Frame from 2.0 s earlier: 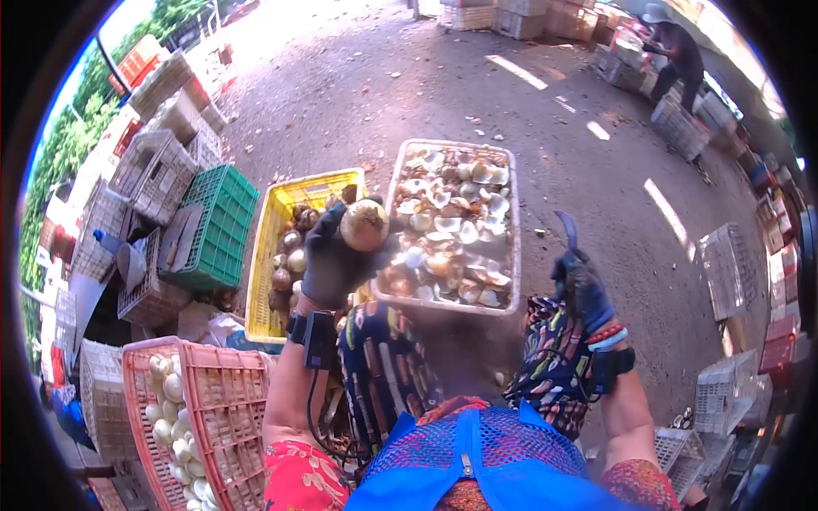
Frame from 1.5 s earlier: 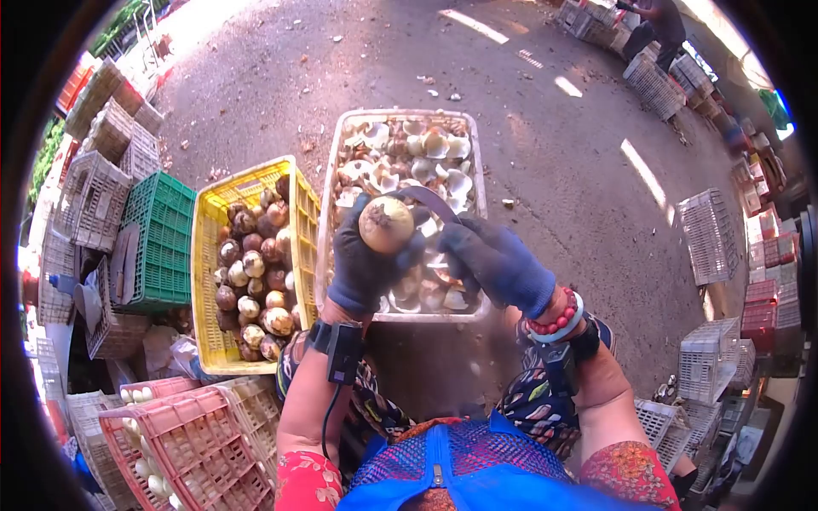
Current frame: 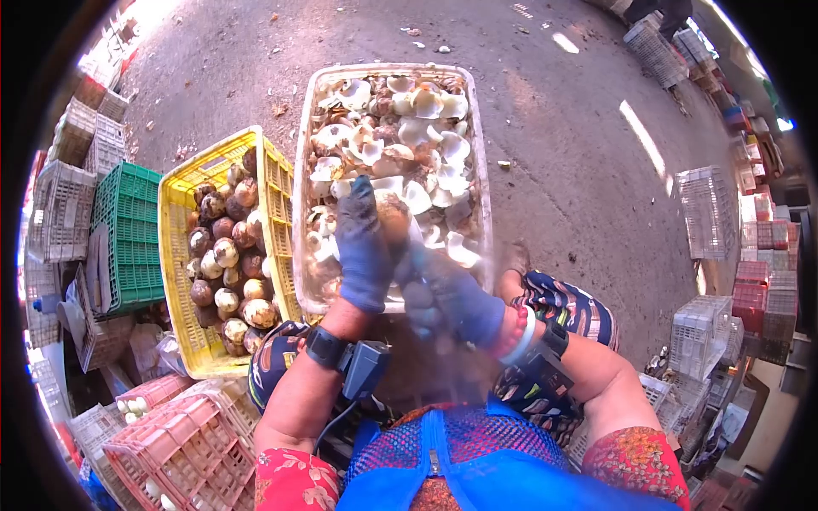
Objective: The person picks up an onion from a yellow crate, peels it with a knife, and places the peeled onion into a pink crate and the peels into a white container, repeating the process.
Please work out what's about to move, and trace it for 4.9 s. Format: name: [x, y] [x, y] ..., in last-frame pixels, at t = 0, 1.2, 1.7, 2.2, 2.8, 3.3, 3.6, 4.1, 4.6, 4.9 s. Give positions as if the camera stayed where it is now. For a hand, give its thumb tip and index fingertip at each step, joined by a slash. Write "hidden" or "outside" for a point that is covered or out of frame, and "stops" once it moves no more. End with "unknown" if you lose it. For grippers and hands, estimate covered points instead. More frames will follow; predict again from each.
round yellowish onion: [391, 220] [339, 191] [409, 200] [403, 215] [395, 203] [401, 219] [403, 229] [382, 205] [394, 197] [389, 198]
curved knife: [417, 239] [422, 193] [469, 170] [463, 183] [432, 192] [423, 229] [410, 231] [445, 186] [427, 218] [450, 198]
left hand: [377, 195]/[373, 188] [376, 205]/[319, 161] [414, 237]/[412, 203] [391, 207]/[412, 212] [404, 222]/[402, 175] [413, 239]/[404, 195] [424, 250]/[410, 212] [398, 228]/[387, 181] [408, 214]/[383, 168] [401, 216]/[387, 170]
right hand: [414, 247]/[402, 275] [409, 249]/[409, 227] [436, 208]/[440, 164] [440, 229]/[429, 194] [444, 226]/[444, 204] [443, 238]/[431, 203] [439, 241]/[432, 210] [443, 216]/[445, 203] [426, 247]/[427, 242] [433, 234]/[436, 221]

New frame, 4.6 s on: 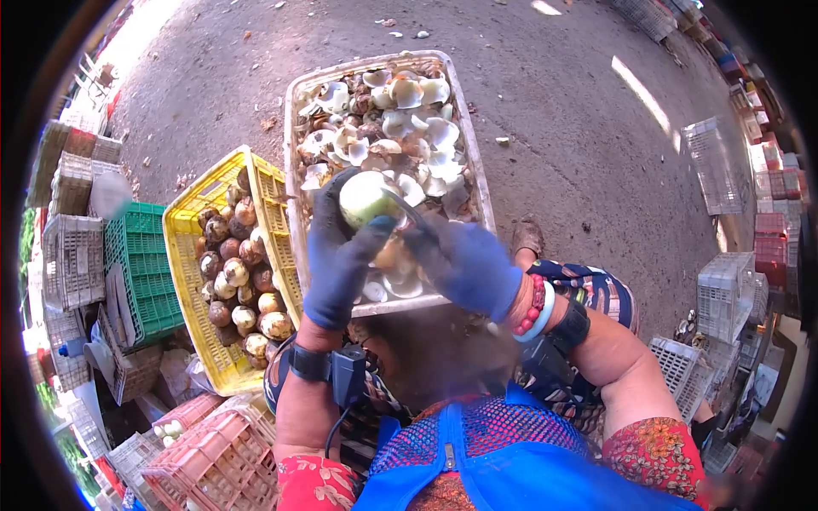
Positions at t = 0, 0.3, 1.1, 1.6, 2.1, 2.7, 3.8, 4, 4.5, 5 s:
round yellowish onion: [371, 201] [366, 202] [385, 219] [384, 208] [406, 228] [405, 216] [357, 202] [348, 193] [369, 202] [368, 207]
curved knife: [412, 215] [433, 190] [438, 160] [440, 157] [411, 200] [425, 162] [437, 150] [438, 150] [412, 159] [418, 153]
left hand: [387, 216]/[357, 172] [380, 219]/[361, 173] [396, 245]/[387, 194] [376, 216]/[384, 185] [398, 249]/[405, 209] [360, 231]/[383, 203] [380, 238]/[374, 201] [366, 222]/[375, 198] [385, 226]/[358, 173] [389, 228]/[355, 178]
right hand: [414, 246]/[417, 240] [419, 231]/[423, 216] [421, 207]/[412, 196] [422, 208]/[418, 170] [408, 257]/[401, 192] [417, 226]/[394, 186] [418, 200]/[416, 187] [428, 193]/[429, 177] [389, 210]/[394, 166] [396, 208]/[390, 146]

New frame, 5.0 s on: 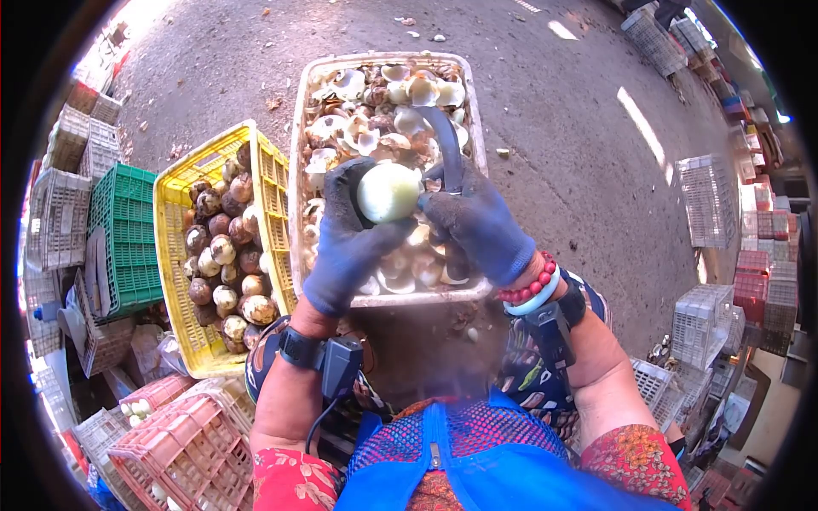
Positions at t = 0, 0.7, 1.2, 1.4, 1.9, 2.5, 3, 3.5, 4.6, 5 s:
round yellowish onion: [389, 194] [393, 199] [353, 181] [358, 181] [355, 183] [379, 186] [390, 203] [392, 203] [381, 185] [354, 193]
curved knife: [449, 148] [448, 151] [425, 203] [460, 157] [435, 168] [427, 159] [426, 174] [433, 167] [426, 151] [451, 138]
left hand: [407, 218]/[378, 163] [417, 224]/[403, 175] [326, 170]/[360, 165] [337, 176]/[363, 170] [323, 171]/[366, 168] [384, 202]/[380, 168] [401, 219]/[388, 178] [390, 210]/[394, 178] [354, 175]/[389, 169] [318, 166]/[375, 172]
right hand: [422, 198]/[419, 138] [420, 203]/[414, 167] [437, 238]/[421, 216] [443, 196]/[439, 150] [430, 216]/[415, 189] [407, 197]/[407, 142] [419, 218]/[408, 206] [432, 210]/[410, 175] [395, 207]/[393, 135] [424, 173]/[425, 134]

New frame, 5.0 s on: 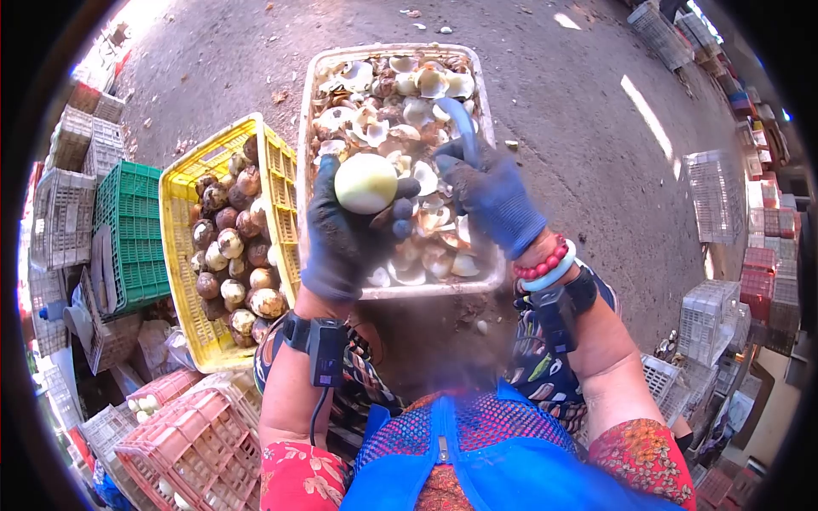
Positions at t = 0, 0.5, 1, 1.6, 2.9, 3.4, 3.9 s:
round yellowish onion: [366, 184] [383, 188] [371, 186] [376, 190] [372, 199] [365, 222] [237, 378]
curved knife: [464, 129] [462, 131] [468, 131] [429, 146] [420, 162] [403, 228] hidden
left hand: [328, 158]/[386, 163] [350, 164]/[394, 170] [336, 162]/[384, 164] [337, 165]/[391, 166] [338, 180]/[393, 171] [323, 215]/[383, 205] [200, 390]/[235, 355]
right hand: [437, 164]/[437, 125] [436, 163]/[436, 133] [437, 158]/[439, 150] [412, 177]/[402, 135] [400, 180]/[402, 156] [392, 255]/[405, 214] [537, 212]/[526, 214]

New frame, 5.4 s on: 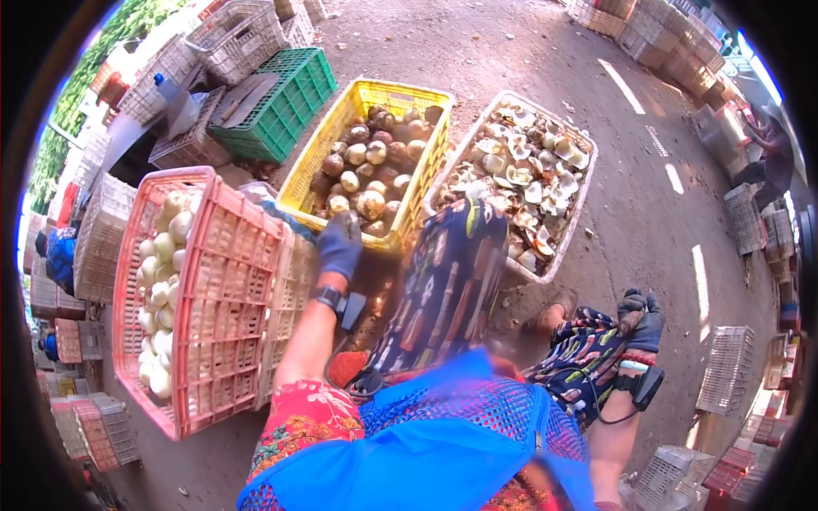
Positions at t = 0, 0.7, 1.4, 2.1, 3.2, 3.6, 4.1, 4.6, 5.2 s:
curved knife: hidden hidden [604, 163] [567, 171] [541, 171] [536, 177] [538, 174] [547, 171] [539, 185]
large mottled brown onion: [371, 204] [372, 178] [531, 130] [529, 153] [533, 160] [537, 166] [530, 165] [531, 173] [525, 176]
left hand: [357, 225]/[350, 219] [378, 179]/[377, 174] [534, 123]/[540, 114] [544, 162]/[547, 164] [548, 169]/[535, 145] [553, 169]/[542, 153] [538, 167]/[535, 151] [533, 173]/[536, 157] [534, 193]/[530, 171]
right hand: [651, 289]/[642, 290] [622, 234]/[617, 238] [596, 179]/[583, 180] [561, 173]/[567, 159] [548, 186]/[565, 169] [541, 193]/[556, 173] [523, 195]/[546, 169] [552, 185]/[561, 166] [534, 199]/[546, 191]

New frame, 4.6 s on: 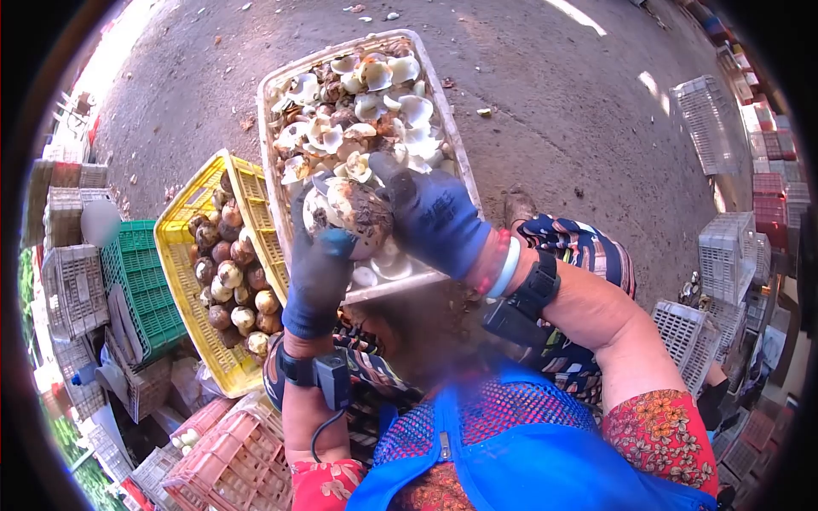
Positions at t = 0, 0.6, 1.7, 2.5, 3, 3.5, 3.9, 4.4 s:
curved knife: [364, 187] [377, 189] [376, 159] [380, 128] [370, 185] [375, 215] [378, 216] [388, 177]
large mottled brown onion: [348, 217] [348, 213] [339, 210] [306, 185] [335, 216] [335, 228] [345, 213] [323, 227]
left hand: [346, 236]/[333, 187] [377, 231]/[346, 207] [343, 199]/[367, 184] [252, 198]/[308, 160] [374, 218]/[315, 186] [355, 223]/[321, 192] [372, 208]/[338, 175] [334, 222]/[310, 183]
right hand: [388, 195]/[376, 159] [387, 217]/[393, 183] [368, 209]/[361, 182] [385, 175]/[374, 181] [387, 199]/[386, 226] [384, 239]/[376, 252] [374, 236]/[370, 240] [372, 226]/[362, 181]

